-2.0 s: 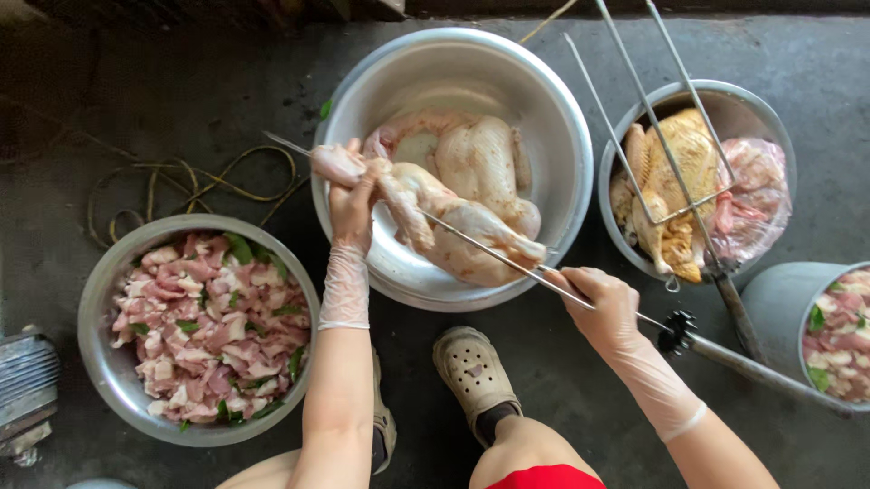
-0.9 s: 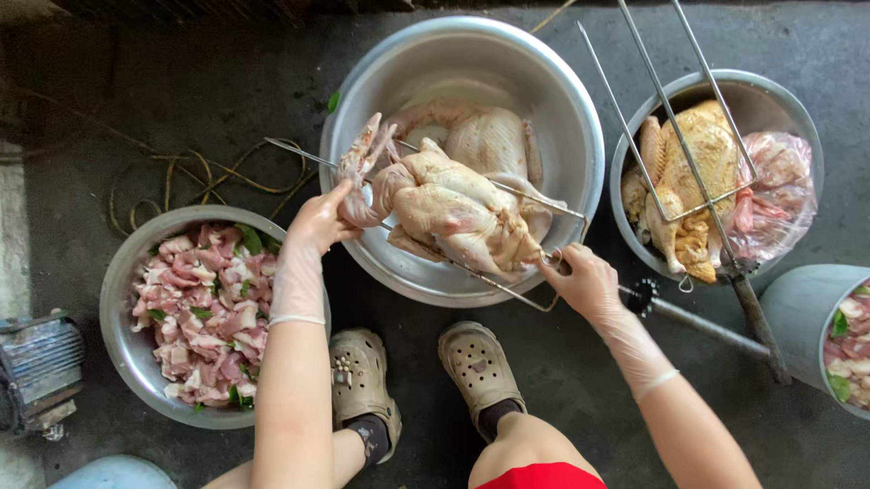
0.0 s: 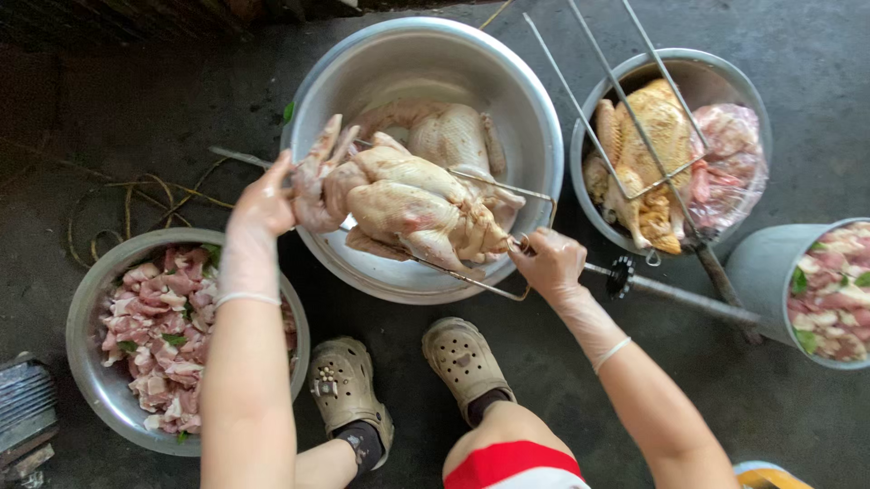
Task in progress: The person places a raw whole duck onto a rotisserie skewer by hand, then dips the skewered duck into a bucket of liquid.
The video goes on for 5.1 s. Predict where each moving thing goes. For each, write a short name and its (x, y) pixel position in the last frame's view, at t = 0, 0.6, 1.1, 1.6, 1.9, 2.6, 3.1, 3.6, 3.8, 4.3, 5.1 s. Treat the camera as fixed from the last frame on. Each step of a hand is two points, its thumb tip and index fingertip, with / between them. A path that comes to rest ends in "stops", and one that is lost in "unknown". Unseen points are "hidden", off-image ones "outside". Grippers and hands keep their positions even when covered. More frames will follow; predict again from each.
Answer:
raw whole duck: (408, 204) (433, 154) (508, 84) (531, 63) (609, 44) hidden hidden hidden hidden hidden hidden
three-pronged rotisserie skewer: (514, 244) (609, 139) (770, 64) (778, 92) outside hidden hidden hidden hidden hidden hidden
left hand: (279, 151)/(300, 159) (244, 189)/(271, 193) (252, 204)/(306, 186) (244, 202)/(299, 181) (312, 174)/(352, 152) (3, 426)/(51, 392) outside outside outside outside outside
right hand: (510, 245)/(525, 246) (621, 114)/(635, 109) outside outside outside (156, 405)/(154, 379) (134, 465)/(126, 433) outside outside outside outside

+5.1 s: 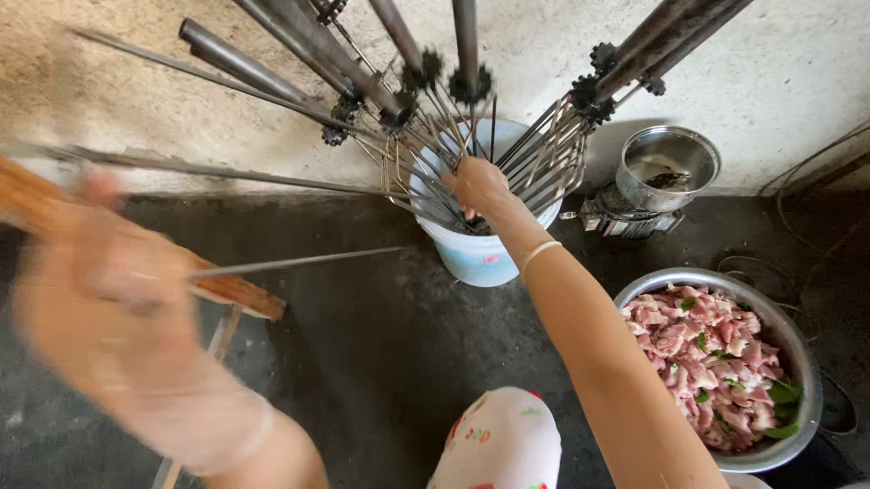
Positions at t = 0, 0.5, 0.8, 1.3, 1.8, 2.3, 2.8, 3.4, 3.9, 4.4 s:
three-pronged rotisserie skewer: (95, 160) outside outside outside outside outside outside outside outside outside
left hand: (120, 226)/(142, 192) (647, 14)/outside unknown
right hand: (443, 178)/(460, 192) (685, 260)/(679, 249) outside outside outside outside outside outside outside outside

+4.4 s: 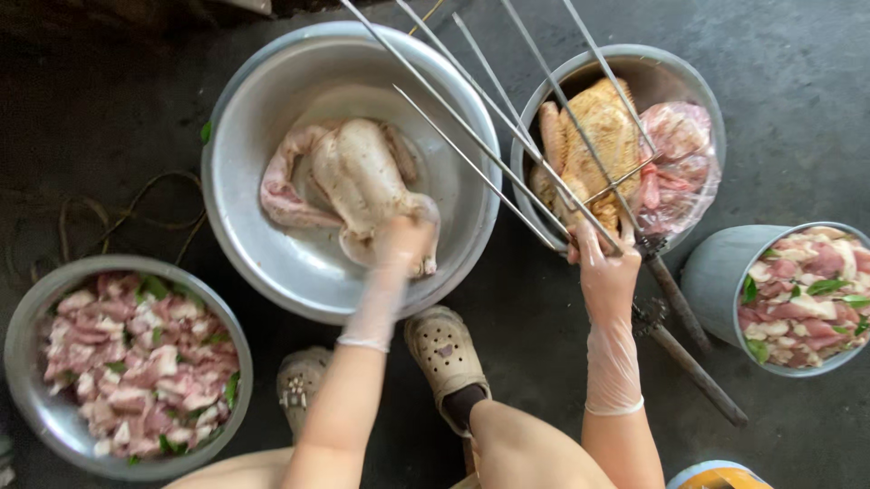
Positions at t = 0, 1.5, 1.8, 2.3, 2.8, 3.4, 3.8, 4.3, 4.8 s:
raw whole duck: (364, 179) (315, 217) (317, 222) (319, 224) (316, 225) (319, 220) (305, 225) (315, 213) (316, 214)
three-pronged rotisserie skewer: (582, 234) (621, 315) (745, 441) outside outside outside outside outside outside
left hand: (423, 213)/(409, 214) (368, 256)/(369, 248) (383, 244)/(385, 236) (393, 230)/(392, 225) (390, 223)/(393, 223) (385, 223)/(389, 220) (363, 222)/(367, 222) (382, 211)/(387, 210) (382, 216)/(385, 225)
right hand: (583, 223)/(578, 229) (607, 313)/(622, 307) (707, 420)/(733, 416) outside outside outside outside outside outside

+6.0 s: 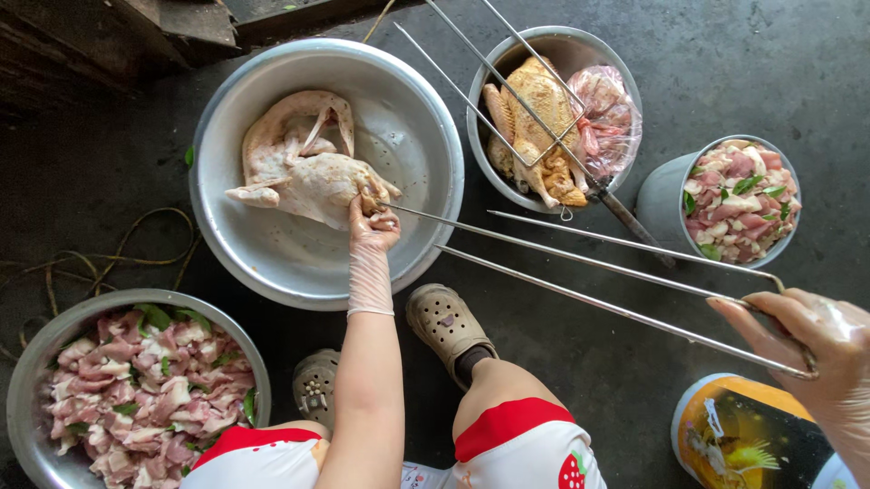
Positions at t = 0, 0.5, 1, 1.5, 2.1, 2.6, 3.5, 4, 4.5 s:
raw whole duck: (315, 183) (321, 179) (317, 178) (329, 187) (382, 232) (372, 194) (354, 197) stops
three-pronged rotisserie skewer: (761, 310) (594, 238) (534, 194) (563, 190) (696, 206) (666, 207) (600, 260) (576, 260) (570, 232)
left hand: (361, 190)/(371, 200) (358, 185)/(369, 192) (350, 192)/(376, 186) (260, 165)/(291, 155) (274, 200)/(316, 183) (282, 185)/(310, 177) (302, 168)/(272, 154) (313, 179)/(266, 171) (291, 177)/(234, 168)
right hand: (719, 319)/(737, 309) (558, 235)/(585, 236) (495, 197)/(520, 193) (528, 188)/(550, 184) (666, 203)/(688, 207) (649, 209)/(668, 213) (584, 264)/(590, 267) (562, 262)/(569, 274) (563, 208)/(571, 214)

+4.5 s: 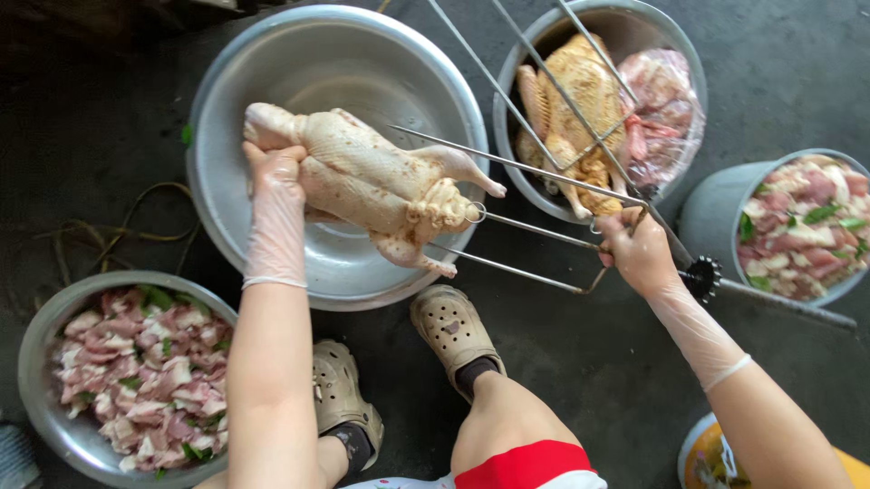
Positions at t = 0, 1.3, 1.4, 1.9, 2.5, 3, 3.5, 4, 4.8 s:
raw whole duck: (370, 179) (326, 153) (324, 147) (320, 144) (319, 146) (321, 153) (335, 180) (349, 188) (336, 184)
three-pronged rotisserie skewer: (605, 249) (481, 228) (480, 222) (478, 219) (466, 214) (470, 217) (473, 216) (478, 224) (480, 230)
left hand: (305, 150)/(248, 133) (260, 125)/(245, 107) (239, 146)/(226, 129) (297, 183)/(280, 164) (287, 191)/(281, 169) (284, 191)/(256, 162) (313, 221)/(291, 198) (343, 112)/(342, 108) (298, 109)/(301, 97)
right hand: (601, 220)/(609, 227) (460, 216)/(491, 208) (461, 216)/(493, 210) (458, 212)/(489, 210) (451, 208)/(479, 209) (451, 208)/(485, 203) (451, 215)/(486, 202) (453, 219)/(491, 210) (496, 179)/(489, 219)

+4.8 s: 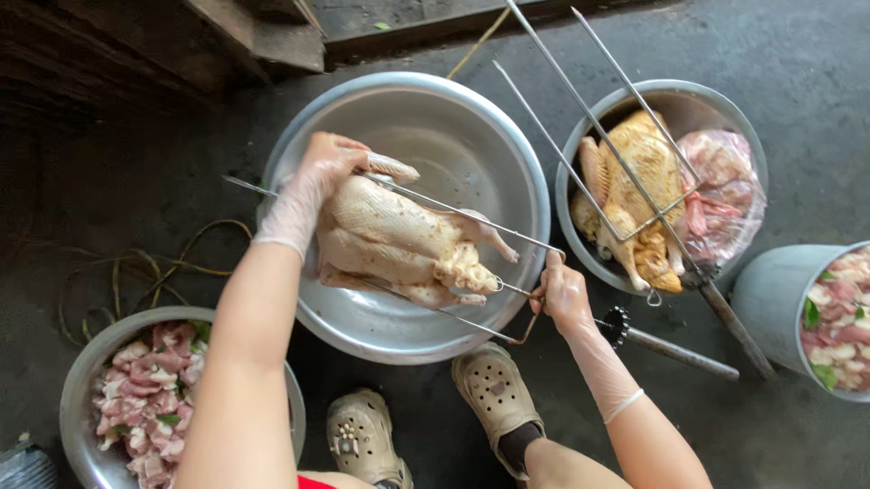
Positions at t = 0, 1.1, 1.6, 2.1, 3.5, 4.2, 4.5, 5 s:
raw whole duck: (394, 238) (393, 249) (403, 244) (404, 280) (427, 259) (441, 276) (440, 277) (433, 271)
three-pronged rotisserie skewer: (533, 296) (537, 291) (530, 283) (556, 310) (593, 320) (611, 321) (598, 322) (584, 311)
left hand: (365, 163)/(368, 152) (374, 211)/(345, 189) (371, 208)/(338, 196) (329, 216)/(313, 231) (229, 188)/(205, 172) (236, 224)/(199, 186) (258, 234)/(228, 193) (281, 229)/(267, 201)
right hand: (554, 248)/(542, 286) (527, 255)/(541, 278) (503, 264)/(534, 270) (546, 276)/(562, 300) (615, 273)/(603, 300) (609, 269)/(608, 296) (573, 284)/(605, 305) (548, 287)/(587, 299)

